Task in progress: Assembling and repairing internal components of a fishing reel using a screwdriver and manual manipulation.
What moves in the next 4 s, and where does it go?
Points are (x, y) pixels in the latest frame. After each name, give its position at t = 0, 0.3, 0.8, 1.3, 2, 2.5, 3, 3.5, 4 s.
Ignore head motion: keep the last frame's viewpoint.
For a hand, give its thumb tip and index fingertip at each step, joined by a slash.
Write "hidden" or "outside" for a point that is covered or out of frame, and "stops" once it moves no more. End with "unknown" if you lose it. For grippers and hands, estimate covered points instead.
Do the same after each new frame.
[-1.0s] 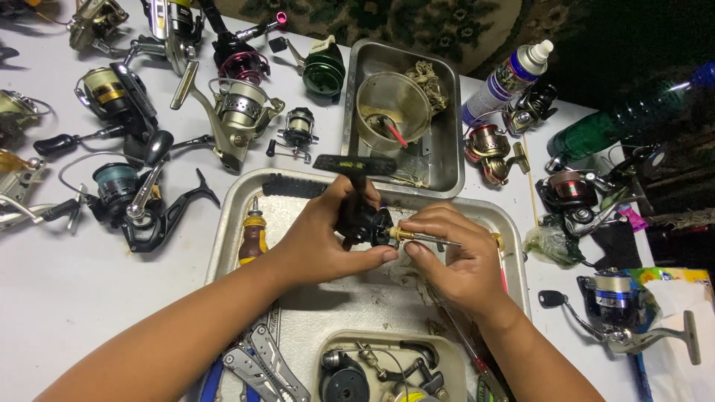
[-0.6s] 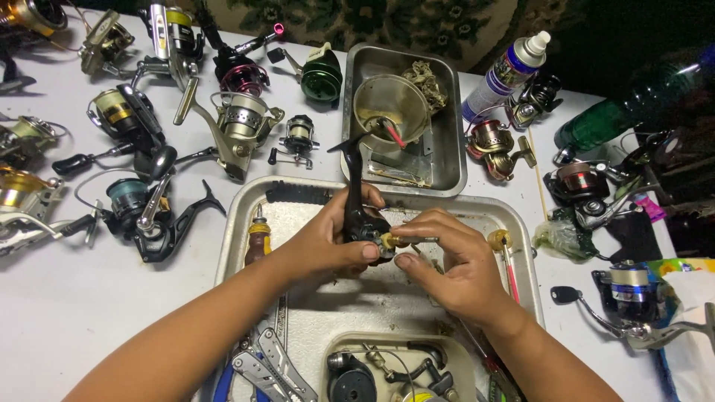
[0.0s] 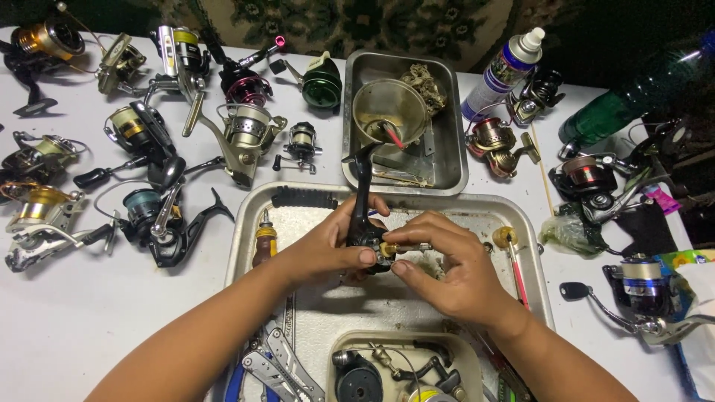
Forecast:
black fishing reel body with shaft: (365, 236) (364, 232) (364, 234) (362, 233) (350, 218) (347, 204) (356, 211) (362, 220) (363, 224)
small brass bushing: (388, 249) (394, 248) (397, 254) (402, 255) (449, 226) (430, 216) (400, 236) hidden hidden
left hand: (377, 255)/(387, 209) (377, 260)/(378, 209) (386, 268)/(378, 211) (384, 264)/(375, 206) (380, 240)/(363, 191) (380, 235)/(348, 170) (387, 246)/(355, 164) (377, 245)/(364, 178) (376, 256)/(377, 205)
right hand: (395, 267)/(385, 239) (393, 270)/(387, 239) (395, 268)/(393, 246) (400, 269)/(401, 247) (442, 235)/(454, 219) (421, 231)/(431, 208) (390, 255)/(402, 232) (562, 189)/(560, 184) (517, 284)/(535, 286)

